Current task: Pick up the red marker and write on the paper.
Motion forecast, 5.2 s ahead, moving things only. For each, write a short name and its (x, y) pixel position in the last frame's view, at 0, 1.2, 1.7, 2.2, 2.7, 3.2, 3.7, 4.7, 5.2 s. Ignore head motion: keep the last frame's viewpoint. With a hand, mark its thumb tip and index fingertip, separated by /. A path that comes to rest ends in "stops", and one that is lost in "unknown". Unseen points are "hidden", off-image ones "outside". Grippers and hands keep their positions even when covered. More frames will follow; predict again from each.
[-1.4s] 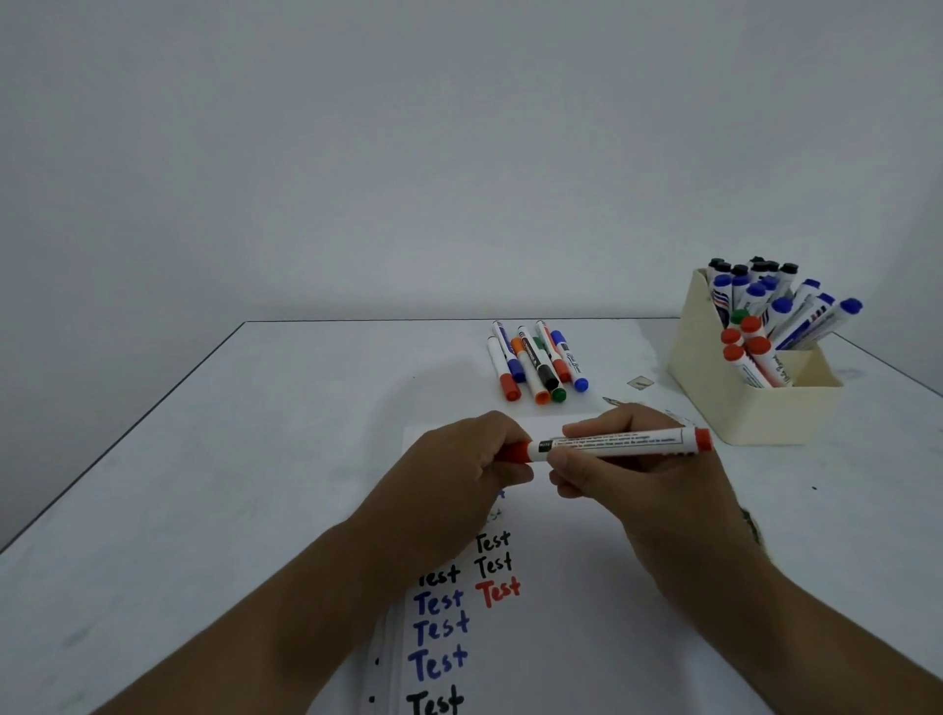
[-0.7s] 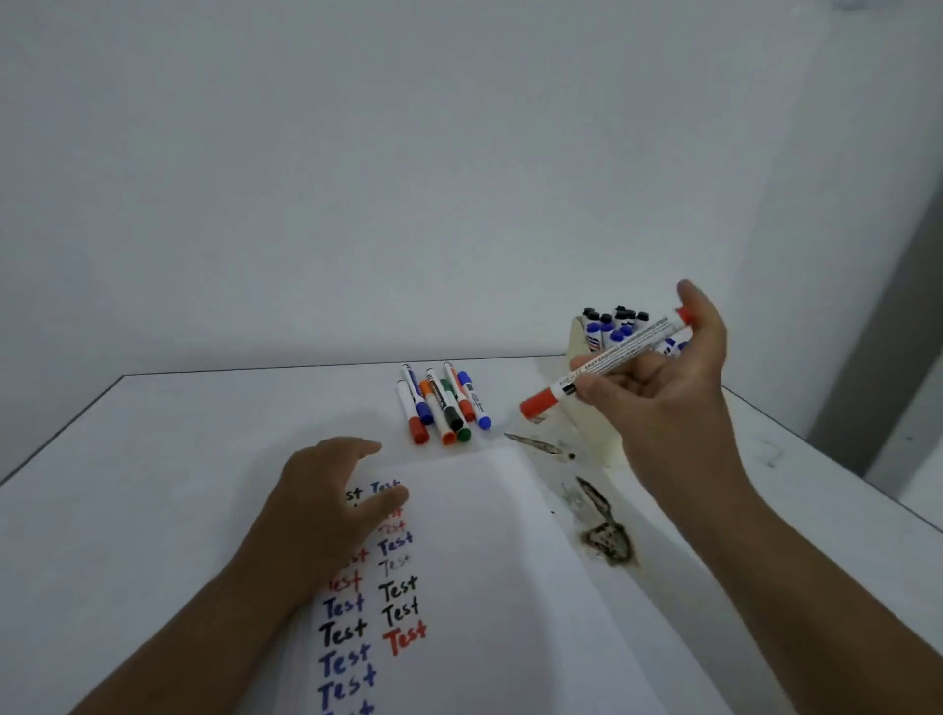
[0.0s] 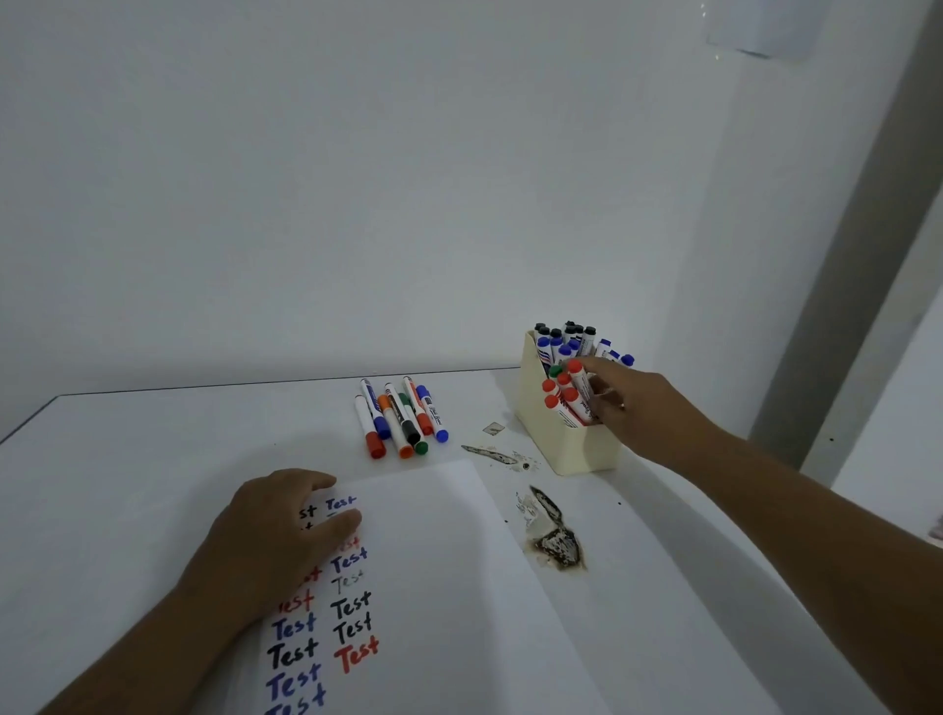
red marker with plain white barrel: (368, 426) (368, 426) (368, 426) (368, 426) (363, 424) (344, 431) (292, 433) (367, 454) (398, 501)
left hand: (354, 504)/(332, 472) (355, 506)/(332, 474) (358, 504)/(337, 473) (358, 504)/(329, 461) (357, 505)/(318, 453) (318, 457)/(306, 444) (294, 439)/(309, 449) (341, 465)/(346, 485) (320, 491)/(319, 470)
right hand: (597, 399)/(568, 361) (563, 389)/(579, 349) (529, 387)/(541, 359) (388, 455)/(380, 436) (355, 446)/(373, 445) (372, 440)/(372, 443) (326, 498)/(341, 467) (373, 435)/(362, 439) (355, 547)/(374, 489)

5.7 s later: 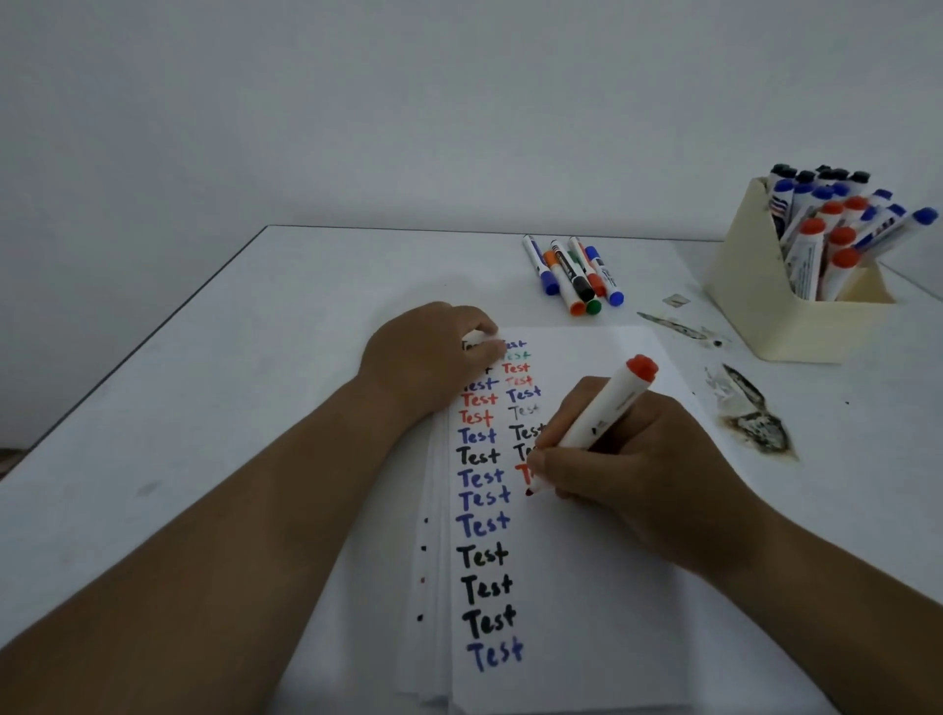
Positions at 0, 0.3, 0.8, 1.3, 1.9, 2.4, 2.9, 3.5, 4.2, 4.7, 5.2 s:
red marker with plain white barrel: (598, 417) (590, 422) (596, 416) (593, 423) (603, 413) (602, 412) (601, 412) (682, 359) (640, 364) (636, 376) (658, 331)
left hand: (504, 336)/(491, 326) (503, 338)/(490, 326) (503, 336)/(490, 322) (504, 337)/(489, 322) (503, 336)/(490, 321) (503, 335)/(490, 321) (503, 338)/(489, 310) (551, 365)/(563, 271) (575, 374)/(597, 289) (563, 395)/(567, 336) (537, 357)/(509, 292)
right hand: (531, 456)/(539, 454) (526, 463)/(535, 462) (533, 456)/(540, 453) (530, 467)/(541, 465) (541, 451)/(551, 450) (543, 445)/(555, 443) (544, 450)/(557, 449) (611, 364)/(618, 336) (594, 367)/(608, 352) (589, 378)/(605, 360) (631, 343)/(678, 293)

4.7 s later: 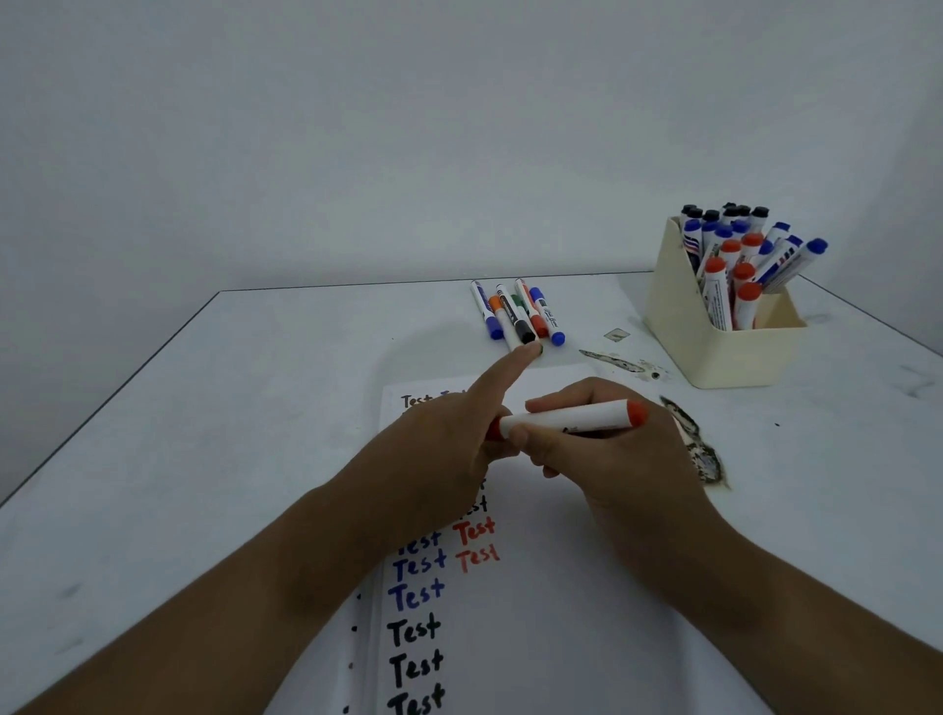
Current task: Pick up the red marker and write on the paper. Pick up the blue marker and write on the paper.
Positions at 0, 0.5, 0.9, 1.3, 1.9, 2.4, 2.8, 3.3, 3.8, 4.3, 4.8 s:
red marker with plain white barrel: (567, 420) (574, 378) (755, 231) (793, 262) (767, 298) stops
blue whiteboard marker: (486, 310) (486, 310) (486, 310) (486, 310) (486, 310) (486, 310) (486, 310) (484, 307) (432, 320) (510, 344) (517, 334)
left hand: (504, 443)/(506, 382) (475, 407)/(447, 343) (462, 403)/(435, 365) (464, 403)/(437, 366) (467, 405)/(436, 366) (455, 390)/(430, 360) (476, 341)/(468, 305) (494, 333)/(489, 305) (427, 326)/(426, 315) (475, 361)/(473, 382) (437, 362)/(446, 348)
right hand: (511, 431)/(529, 410) (551, 391)/(591, 340) (748, 231)/(838, 101) (796, 263)/(792, 191) (634, 298)/(627, 226) (527, 354)/(522, 324) (534, 350)/(534, 318) (547, 345)/(551, 313) (544, 345)/(547, 315) (486, 341)/(481, 338) (497, 324)/(490, 349)

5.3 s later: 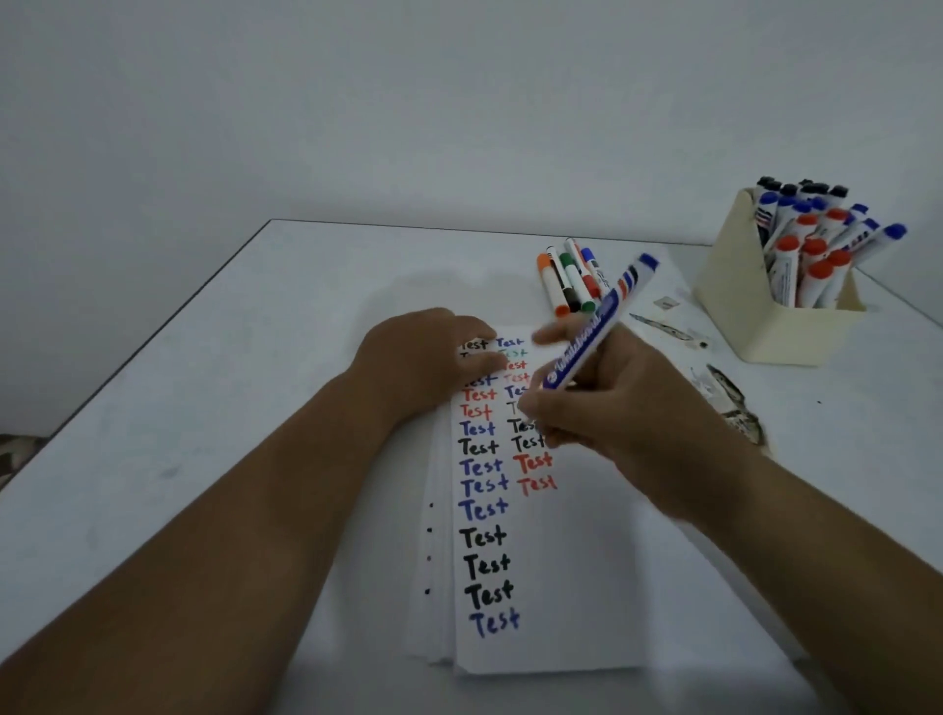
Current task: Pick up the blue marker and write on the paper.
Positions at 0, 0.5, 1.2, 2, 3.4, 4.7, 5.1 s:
blue whiteboard marker: (591, 335) (622, 436) (614, 444) (621, 441) (632, 425) (594, 335) (596, 338)
left hand: (507, 353)/(490, 334) (507, 352)/(488, 329) (507, 353)/(490, 329) (508, 351)/(491, 329) (508, 354)/(490, 331) (534, 353)/(543, 264) (532, 337)/(545, 254)
right hand: (523, 408)/(537, 357) (518, 475)/(545, 472) (517, 478)/(545, 479) (526, 479)/(552, 479) (550, 469)/(578, 476) (560, 339)/(566, 325) (548, 341)/(561, 329)

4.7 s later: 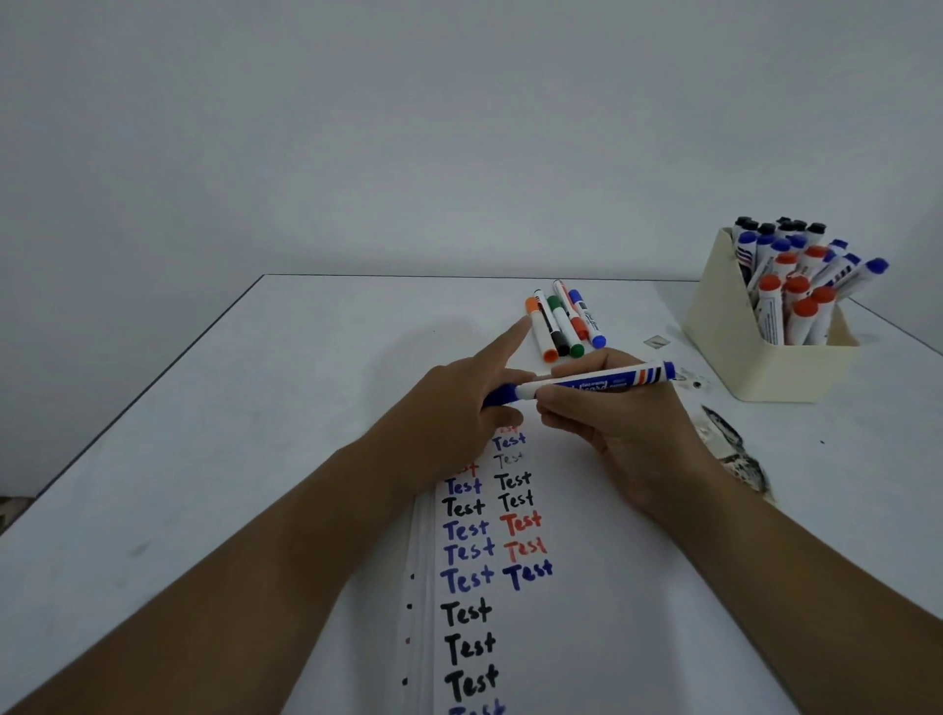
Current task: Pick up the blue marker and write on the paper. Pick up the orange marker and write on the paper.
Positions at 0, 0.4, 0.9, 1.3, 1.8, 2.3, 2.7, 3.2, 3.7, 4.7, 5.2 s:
blue whiteboard marker: (581, 383) (582, 387) (591, 378) (694, 278) (849, 157) (774, 249) hidden hidden hidden hidden hidden
orange marker: (541, 330) (541, 330) (541, 330) (541, 330) (541, 330) (541, 330) (541, 330) (541, 327) (541, 319) (598, 427) (608, 532)
left hand: (521, 403)/(526, 312) (517, 387)/(526, 304) (536, 421)/(515, 316) (521, 399)/(491, 358) (521, 397)/(489, 348) (524, 397)/(491, 349) (527, 398)/(490, 345) (527, 398)/(489, 342) (521, 376)/(495, 308) (505, 374)/(492, 345) (505, 396)/(494, 375)
right hand: (544, 391)/(552, 374) (533, 392)/(547, 378) (548, 385)/(558, 364) (660, 298)/(769, 191) (866, 144)/(919, 70) (794, 226)/(787, 263) (676, 233)/(651, 220) (576, 345)/(529, 347) (560, 301)/(556, 295) (579, 418)/(586, 404) (522, 569)/(561, 565)

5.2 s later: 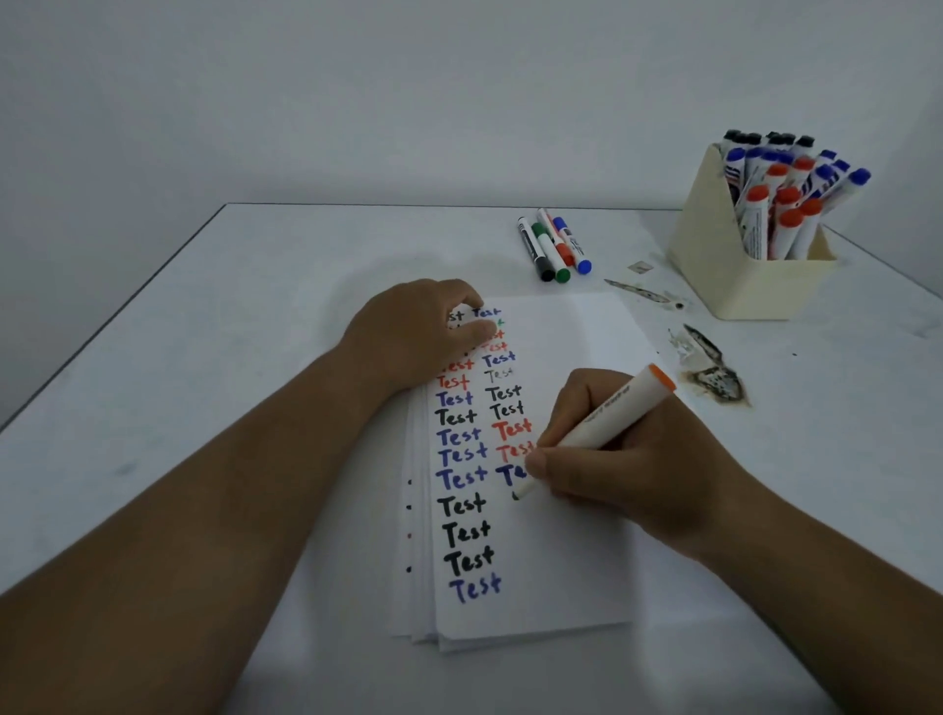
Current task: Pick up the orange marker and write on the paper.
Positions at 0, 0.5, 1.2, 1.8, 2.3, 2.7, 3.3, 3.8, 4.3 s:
orange marker: (600, 426) (587, 433) (595, 432) (600, 429) (606, 424) (615, 408) (654, 333) (620, 346) (631, 353)
left hand: (493, 316)/(480, 298) (493, 318)/(478, 304) (493, 319)/(478, 305) (492, 318)/(477, 303) (493, 320)/(478, 303) (469, 300)/(479, 257) (553, 357)/(563, 246) (560, 345)/(595, 267) (544, 362)/(571, 302)
right hand: (517, 464)/(555, 458) (508, 460)/(544, 461) (520, 460)/(548, 456) (528, 460)/(556, 454) (538, 457)/(566, 452) (541, 438)/(570, 439) (641, 337)/(621, 318) (613, 350)/(603, 342) (621, 353)/(612, 340)

